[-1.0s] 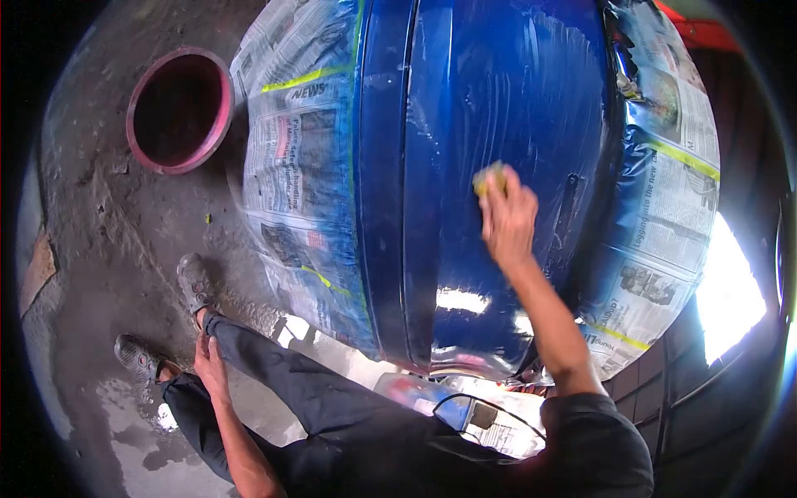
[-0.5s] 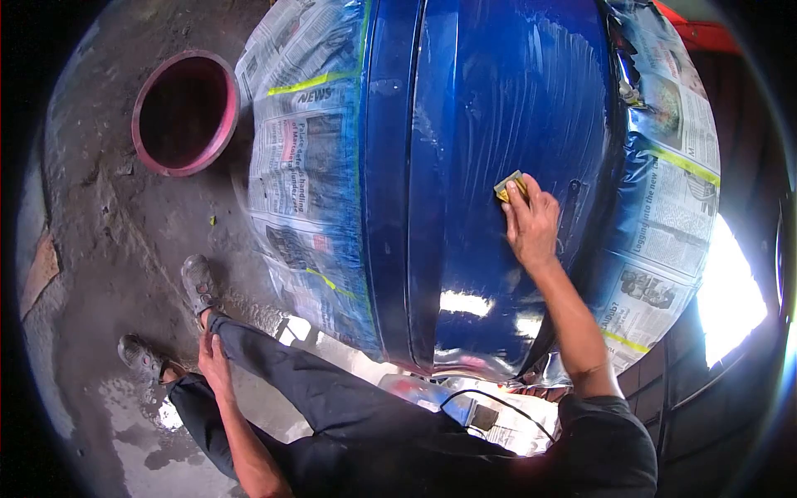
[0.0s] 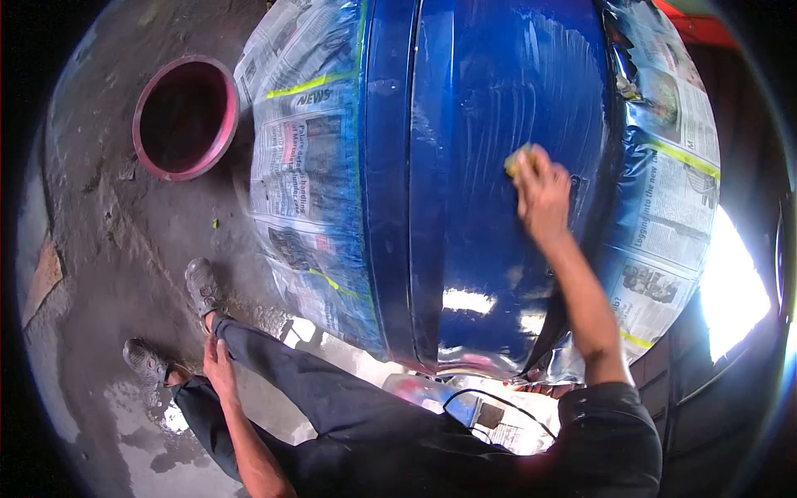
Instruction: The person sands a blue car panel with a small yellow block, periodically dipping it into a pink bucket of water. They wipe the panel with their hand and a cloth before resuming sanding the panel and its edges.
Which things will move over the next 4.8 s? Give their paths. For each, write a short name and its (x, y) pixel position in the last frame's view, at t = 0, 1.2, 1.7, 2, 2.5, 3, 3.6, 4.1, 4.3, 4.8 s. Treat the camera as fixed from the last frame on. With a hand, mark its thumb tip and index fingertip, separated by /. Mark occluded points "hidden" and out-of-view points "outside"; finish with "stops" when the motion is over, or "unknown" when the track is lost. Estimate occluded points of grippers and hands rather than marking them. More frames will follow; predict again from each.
yellow sanding block with sandpaper: (521, 162) (526, 110) (525, 131) (531, 43) (534, 54) (547, 96) (518, 171) (530, 206) (550, 172) (534, 157)
right hand: (521, 180)/(520, 155) (525, 127)/(523, 106) (525, 152)/(521, 126) (531, 53)/(530, 38) (530, 66)/(530, 53) (542, 115)/(544, 93) (521, 190)/(516, 168) (524, 223)/(532, 197) (538, 185)/(548, 164) (529, 174)/(534, 150)

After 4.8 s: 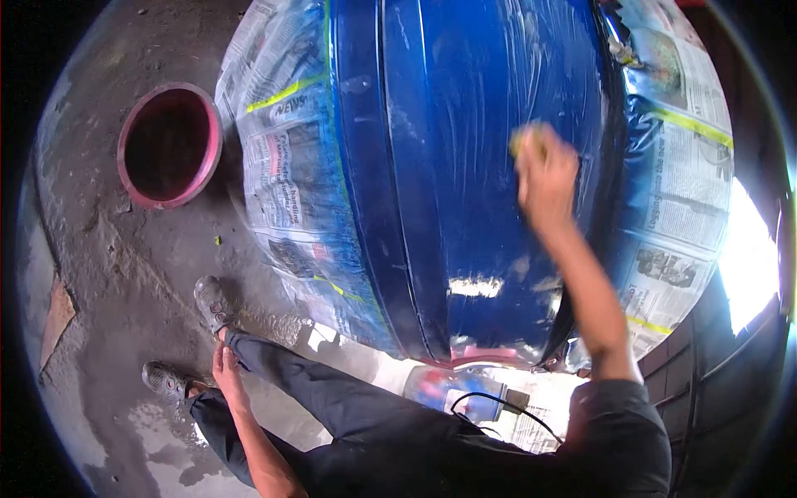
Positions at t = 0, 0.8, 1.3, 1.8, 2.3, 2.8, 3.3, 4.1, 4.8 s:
yellow sanding block with sandpaper: (527, 139) (512, 41) (511, 87) (526, 131) (476, 153) (456, 172) (479, 137) (230, 221) (163, 172)
left hand: (223, 349)/(223, 341) (223, 354)/(223, 348) (223, 352)/(222, 346) (222, 348)/(220, 342) (223, 347)/(223, 343) (225, 348)/(223, 341) (227, 360)/(225, 351) (211, 243)/(222, 221) (174, 153)/(172, 168)
right hand: (524, 158)/(526, 132) (509, 54)/(509, 35) (507, 119)/(506, 94) (515, 164)/(519, 139) (469, 173)/(468, 153) (454, 193)/(451, 172) (479, 161)/(476, 133) (241, 244)/(237, 201) (191, 204)/(187, 183)

